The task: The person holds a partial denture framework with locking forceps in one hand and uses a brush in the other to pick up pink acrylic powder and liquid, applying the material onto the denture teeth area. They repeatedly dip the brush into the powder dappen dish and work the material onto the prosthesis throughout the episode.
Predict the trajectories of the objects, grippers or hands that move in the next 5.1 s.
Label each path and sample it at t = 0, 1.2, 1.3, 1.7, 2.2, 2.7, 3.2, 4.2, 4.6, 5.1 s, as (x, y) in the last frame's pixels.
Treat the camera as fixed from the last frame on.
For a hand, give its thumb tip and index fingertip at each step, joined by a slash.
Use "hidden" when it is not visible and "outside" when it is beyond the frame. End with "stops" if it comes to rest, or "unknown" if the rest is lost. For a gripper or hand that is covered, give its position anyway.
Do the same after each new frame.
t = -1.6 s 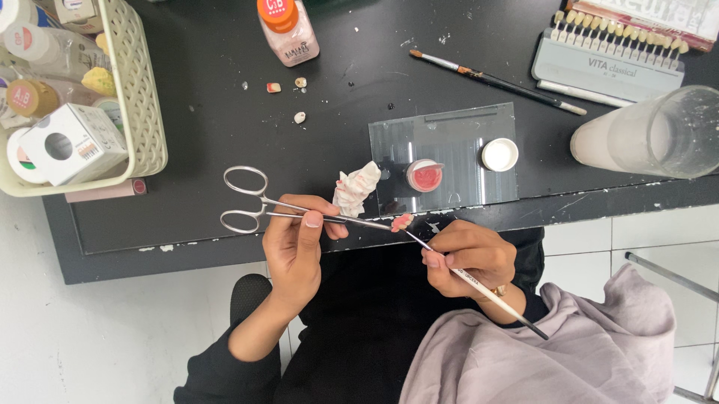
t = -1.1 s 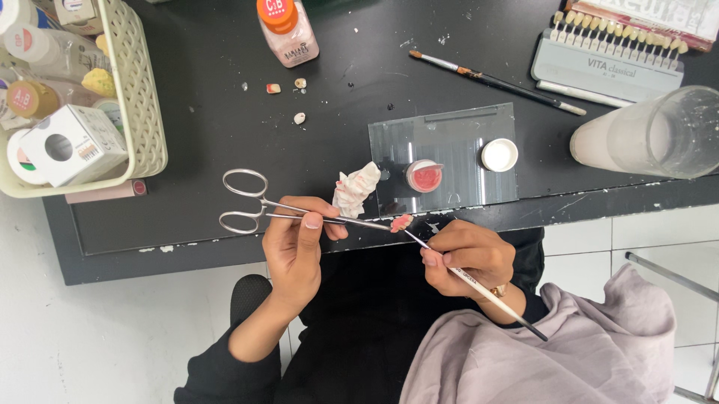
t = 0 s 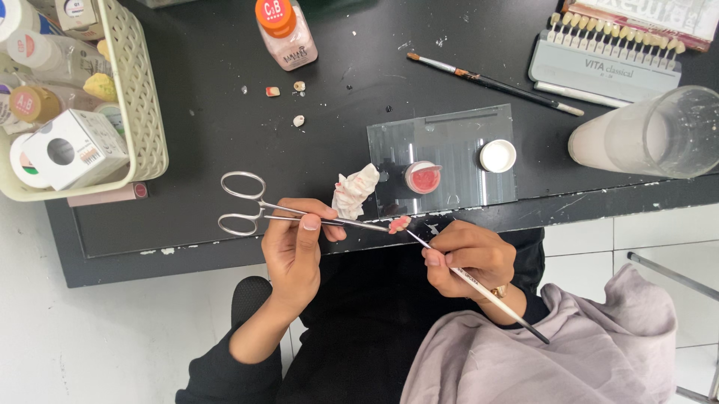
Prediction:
small pink denture piece: (399, 224) (389, 208) (389, 208) (388, 227) (387, 230) (393, 233) stops
white-handled fine brush: (477, 286) (436, 269) (437, 268) (443, 269) (463, 265) (518, 278) stops
left hand: (311, 220)/(325, 213) (293, 213)/(310, 204) (293, 212)/(310, 204) (294, 209)/(311, 208) (294, 211)/(311, 211) (307, 217)/(320, 215) stops
right hand: (429, 246)/(453, 252) (387, 241)/(385, 227) (385, 239)/(386, 226) (390, 232)/(402, 231) (429, 233)/(443, 226) (446, 244)/(477, 241) (439, 245)/(467, 241) (435, 246)/(459, 241) (436, 247)/(458, 242) (444, 245)/(472, 242)

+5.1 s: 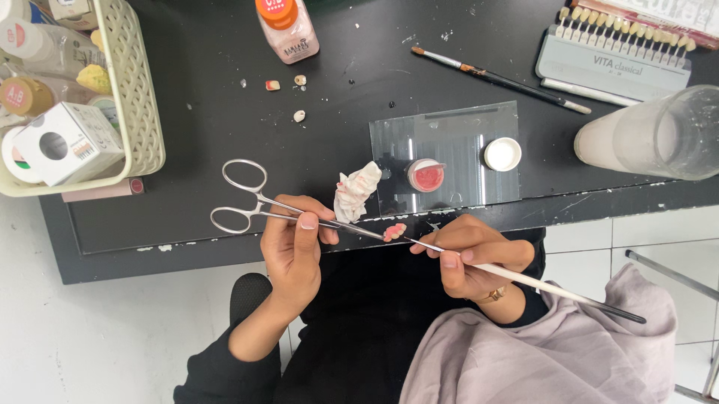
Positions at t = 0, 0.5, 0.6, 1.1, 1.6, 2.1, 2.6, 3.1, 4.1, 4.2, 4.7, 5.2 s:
steel locking forceps: (295, 213) (295, 213) (296, 214) (296, 213) (276, 215) (279, 214) (286, 216) stops
small pink denture piece: (394, 231) (394, 231) (395, 232) (395, 231) (382, 212) (383, 212) (389, 214) stops
white-handled fine brush: (524, 279) (517, 281) (517, 281) (519, 282) (461, 273) (459, 266) (469, 283) stops
left hand: (308, 217)/(322, 214) (308, 218)/(321, 213) (308, 217)/(322, 213) (307, 217)/(321, 213) (285, 216)/(298, 210) (288, 216)/(301, 209) (298, 218)/(308, 211) (298, 218)/(309, 212) (302, 219)/(313, 213) stops
right hand: (446, 244)/(474, 242) (437, 247)/(463, 241) (436, 247)/(463, 241) (440, 246)/(463, 243) (388, 244)/(401, 241) (380, 241)/(402, 231) (420, 252)/(443, 252) (417, 249)/(442, 248) (429, 251)/(450, 256) (426, 252)/(448, 256) (420, 247)/(448, 247) (419, 248)/(445, 247)

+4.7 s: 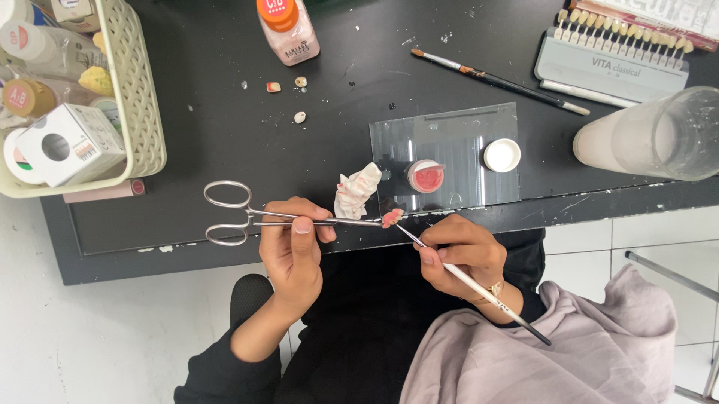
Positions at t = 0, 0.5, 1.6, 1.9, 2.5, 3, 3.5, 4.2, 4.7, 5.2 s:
white-handled fine brush: (473, 285) (473, 285) (479, 285) (484, 287) (509, 268) (586, 244) (549, 217) (549, 209) (549, 210) (574, 215)
left hand: (304, 221)/(314, 215) (304, 221)/(314, 215) (304, 220)/(314, 214) (300, 214)/(308, 207) (301, 213)/(295, 203) (303, 213)/(300, 205) (308, 213)/(306, 205) stops
right hand: (420, 248)/(448, 248) (419, 248)/(445, 248) (431, 244)/(453, 249) (438, 248)/(458, 252) (457, 252)/(463, 233) (545, 236)/(546, 210) (473, 181)/(477, 180) (470, 186)/(471, 188) (465, 190)/(465, 187) (503, 210)/(502, 198)

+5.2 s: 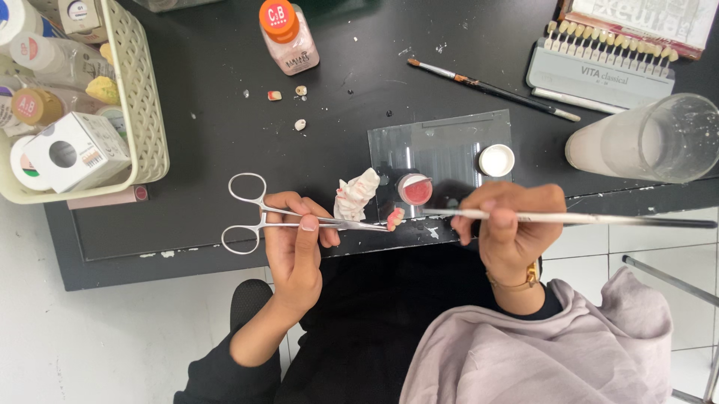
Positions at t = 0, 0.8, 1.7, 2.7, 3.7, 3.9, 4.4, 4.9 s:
white-handled fine brush: (567, 218) (529, 255) stops
right hand: (498, 213)/(497, 202) (461, 243)/(460, 227) (465, 241)/(458, 230) (465, 240)/(461, 230) (468, 235)/(457, 233) (467, 234)/(455, 241) (470, 233)/(451, 238) (466, 233)/(449, 237)

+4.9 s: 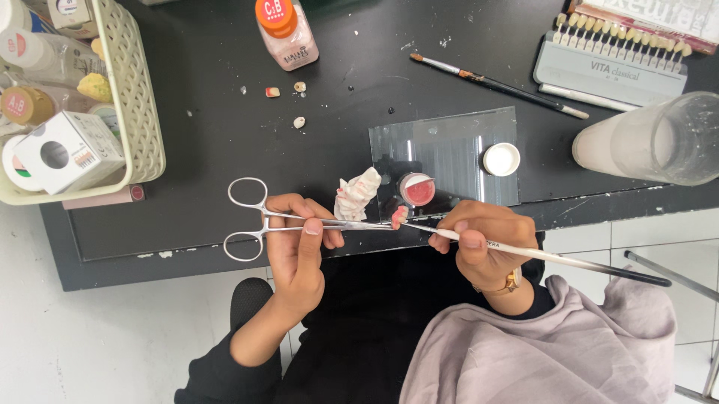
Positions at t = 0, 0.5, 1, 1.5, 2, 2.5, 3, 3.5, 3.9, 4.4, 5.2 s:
steel locking forceps: (307, 223) (307, 224) (307, 224) (308, 225) (308, 225) (307, 226) (308, 227) (307, 229) (292, 233) (276, 241) (313, 251)
small pink denture piece: (399, 217) (400, 217) (400, 218) (400, 219) (400, 218) (399, 215) (400, 214) (400, 212) (394, 201) (369, 180) (376, 174)
white-handled fine brush: (537, 254) (536, 252) (539, 253) (540, 254) (539, 254) (536, 255) (538, 257) (578, 224) (567, 214) (580, 218) (573, 211)
left hand: (313, 222)/(310, 212) (313, 222)/(309, 211) (312, 223)/(310, 212) (313, 222)/(309, 214) (313, 224)/(310, 214) (313, 225)/(308, 215) (315, 225)/(309, 215) (316, 230)/(309, 218) (303, 234)/(296, 223) (293, 242)/(291, 228) (325, 242)/(334, 243)
right hand: (469, 234)/(451, 236) (466, 231)/(451, 236) (474, 228)/(453, 229) (478, 228)/(455, 230) (470, 230)/(448, 233) (470, 229)/(456, 233) (472, 234)/(458, 235) (508, 198)/(540, 198) (494, 187)/(525, 190) (508, 183)/(537, 193) (505, 182)/(534, 188)

